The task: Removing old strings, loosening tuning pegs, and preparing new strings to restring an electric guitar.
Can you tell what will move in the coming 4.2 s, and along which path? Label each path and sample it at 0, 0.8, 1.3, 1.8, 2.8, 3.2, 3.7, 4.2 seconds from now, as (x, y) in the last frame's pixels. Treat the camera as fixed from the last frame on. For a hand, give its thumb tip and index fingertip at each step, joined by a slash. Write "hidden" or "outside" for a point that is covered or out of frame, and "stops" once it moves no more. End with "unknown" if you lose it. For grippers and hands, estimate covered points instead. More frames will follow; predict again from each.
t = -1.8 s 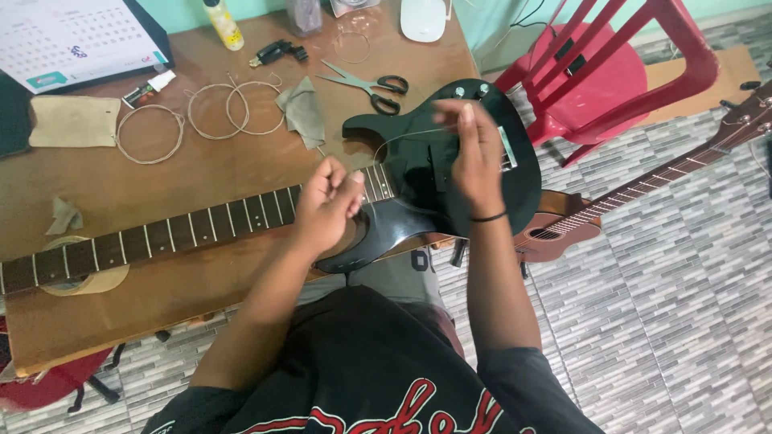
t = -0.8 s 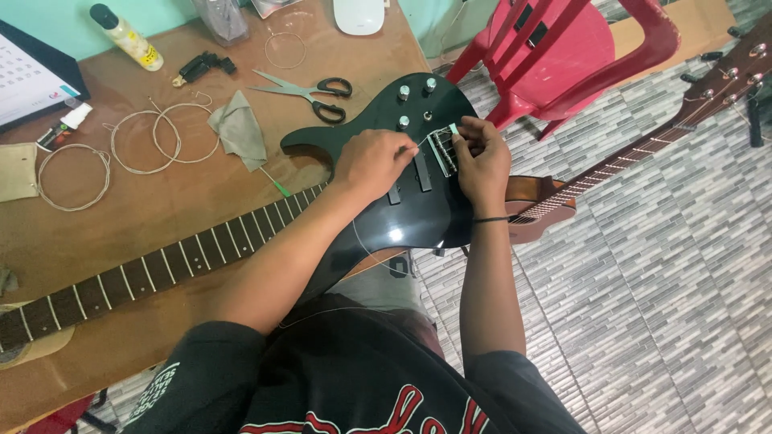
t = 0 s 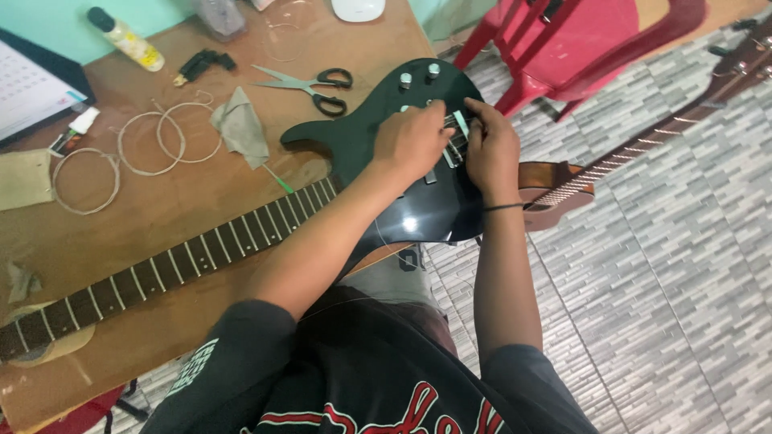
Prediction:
long metal guitar string: (379, 229) (419, 192) (434, 205) (469, 124) (470, 114) (480, 125) (474, 121) (465, 114)
left hand: (447, 132)/(434, 127) (437, 119)/(432, 130) (444, 138)/(442, 134) (430, 127)/(433, 133) (456, 147)/(447, 123) (446, 147)/(442, 135) (427, 137)/(434, 136) (443, 144)/(443, 134)
right hand: (476, 123)/(467, 99) (514, 148)/(515, 129) (478, 138)/(484, 136) (530, 174)/(531, 179) (488, 88)/(488, 92) (556, 97)/(557, 91) (477, 140)/(482, 145) (478, 131)/(480, 135)

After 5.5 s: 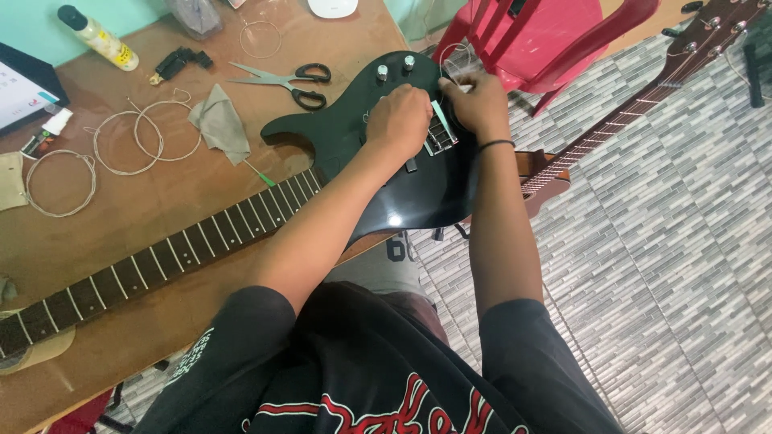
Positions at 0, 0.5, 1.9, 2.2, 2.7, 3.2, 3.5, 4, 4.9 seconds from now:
long metal guitar string: (455, 58) (459, 57) (518, 70) (534, 65) (524, 74) (514, 62) (503, 66) (510, 65) (531, 67)
left hand: (415, 112)/(424, 123) (402, 132)/(388, 135) (422, 106)/(419, 103) (425, 120)/(422, 103) (417, 121)/(412, 94) (411, 115)/(391, 98) (387, 110)/(384, 87) (421, 83)/(402, 67) (416, 140)/(406, 144)
right hand: (441, 81)/(451, 90) (454, 72)/(450, 83) (524, 70)/(511, 72) (537, 74)/(525, 73) (511, 65)/(515, 64) (510, 76)/(511, 76) (508, 77)/(508, 78) (507, 79)/(507, 79) (529, 70)/(523, 82)

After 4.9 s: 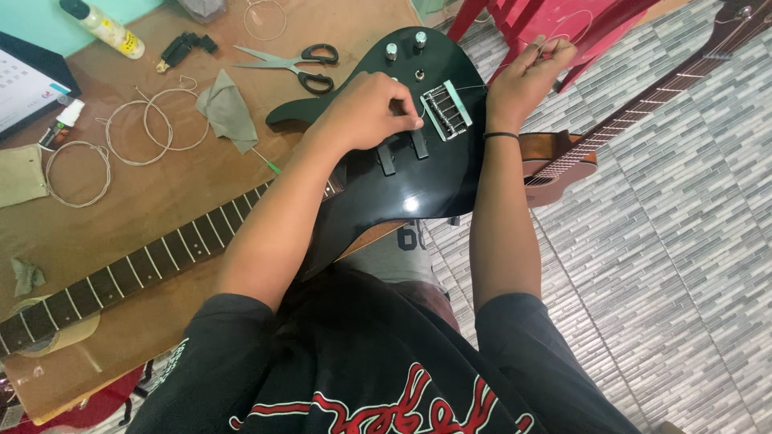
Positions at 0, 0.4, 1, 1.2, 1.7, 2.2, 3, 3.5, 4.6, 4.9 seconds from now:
long metal guitar string: (549, 39) (552, 43) (477, 87) (474, 87) (466, 86) (476, 64) (486, 54) (483, 56) (497, 64) (496, 63)
left hand: (421, 123)/(410, 128) (389, 108)/(368, 115) (432, 103)/(413, 114) (436, 98)/(420, 106) (438, 89)/(419, 95) (434, 78)/(411, 95) (432, 72)/(413, 102) (437, 81)/(436, 104) (444, 94)/(433, 99) (436, 89)/(435, 104)
right hand: (548, 41)/(540, 55) (552, 46)/(543, 59) (501, 67)/(522, 58) (507, 91)/(505, 110) (472, 65)/(496, 104) (455, 60)/(471, 54) (476, 54)/(474, 53) (472, 63)/(477, 56) (495, 59)/(501, 58) (497, 60)/(502, 59)

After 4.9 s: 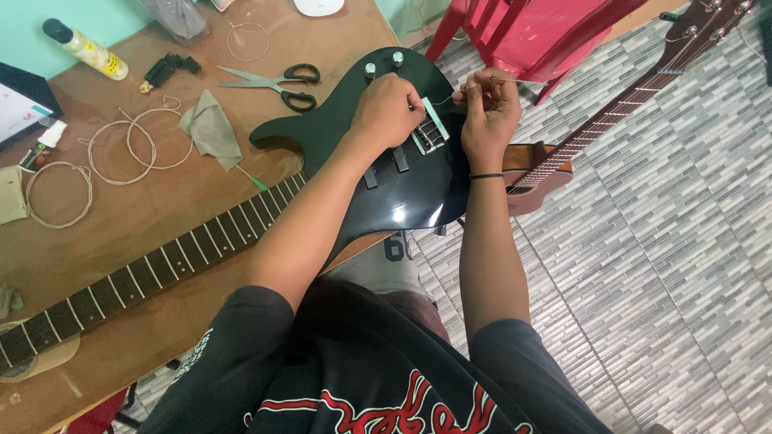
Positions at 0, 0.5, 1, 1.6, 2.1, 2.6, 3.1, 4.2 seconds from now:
long metal guitar string: (473, 82) (471, 87) (470, 88) (471, 89) (467, 70) (455, 64) (464, 70) (475, 56)
left hand: (418, 107)/(417, 120) (401, 106)/(407, 116) (425, 101)/(396, 111) (418, 104)/(409, 114) (415, 102)/(413, 113) (420, 99)/(424, 108) (424, 101)/(418, 91) (420, 109)/(425, 115)
right hand: (473, 79)/(477, 78) (480, 79)/(483, 80) (479, 80)/(484, 80) (483, 80)/(487, 80) (447, 79)/(450, 68) (437, 99)/(444, 62) (451, 90)/(456, 61) (450, 85)/(458, 54)

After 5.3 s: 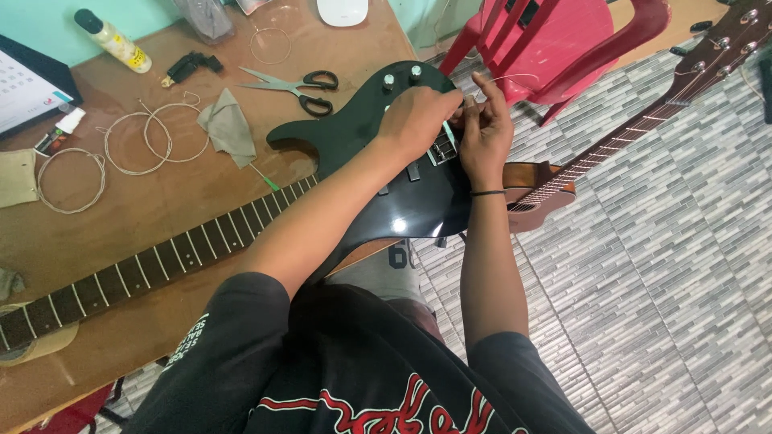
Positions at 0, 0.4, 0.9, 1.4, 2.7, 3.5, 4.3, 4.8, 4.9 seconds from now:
long metal guitar string: (495, 80) (467, 112) (494, 110) (470, 88) (234, 206) (203, 218) (307, 222) (251, 283) (241, 294)
left hand: (435, 117)/(439, 119) (430, 135)/(445, 127) (440, 143)/(434, 126) (444, 116)/(444, 103) outside (197, 256)/(234, 261) (123, 342)/(117, 298) unknown
right hand: (469, 97)/(474, 76) (460, 107)/(457, 90) (500, 91)/(506, 70) (455, 94)/(460, 83) (359, 143)/(365, 115) (203, 179)/(186, 185) (409, 115)/(396, 151) (302, 169)/(318, 211) (293, 175)/(311, 217)

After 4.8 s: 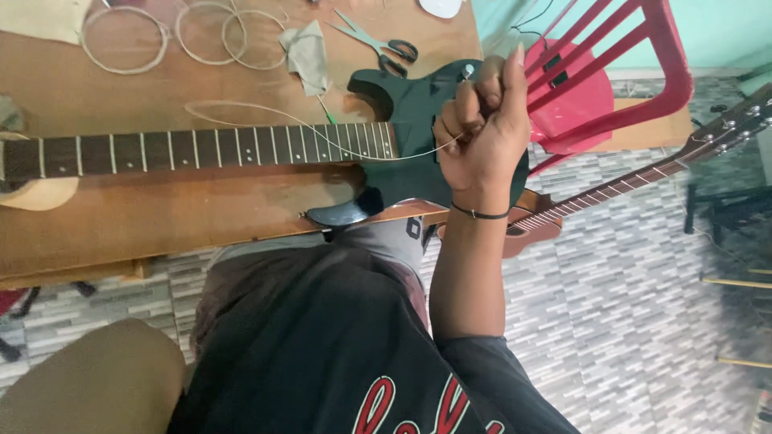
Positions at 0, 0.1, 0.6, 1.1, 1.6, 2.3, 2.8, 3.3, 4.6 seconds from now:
long metal guitar string: (392, 158) (379, 165) (394, 160) (369, 193) (377, 149) (298, 216) (284, 188) (290, 177) (300, 171)
right hand: (524, 55)/(494, 106) (515, 57)/(487, 109) (536, 77)/(488, 118) (509, 143)/(471, 166) (500, 116)/(500, 87) (315, 144)/(313, 141) (315, 131)/(313, 125) (338, 125)/(342, 141) (343, 133)/(347, 119)

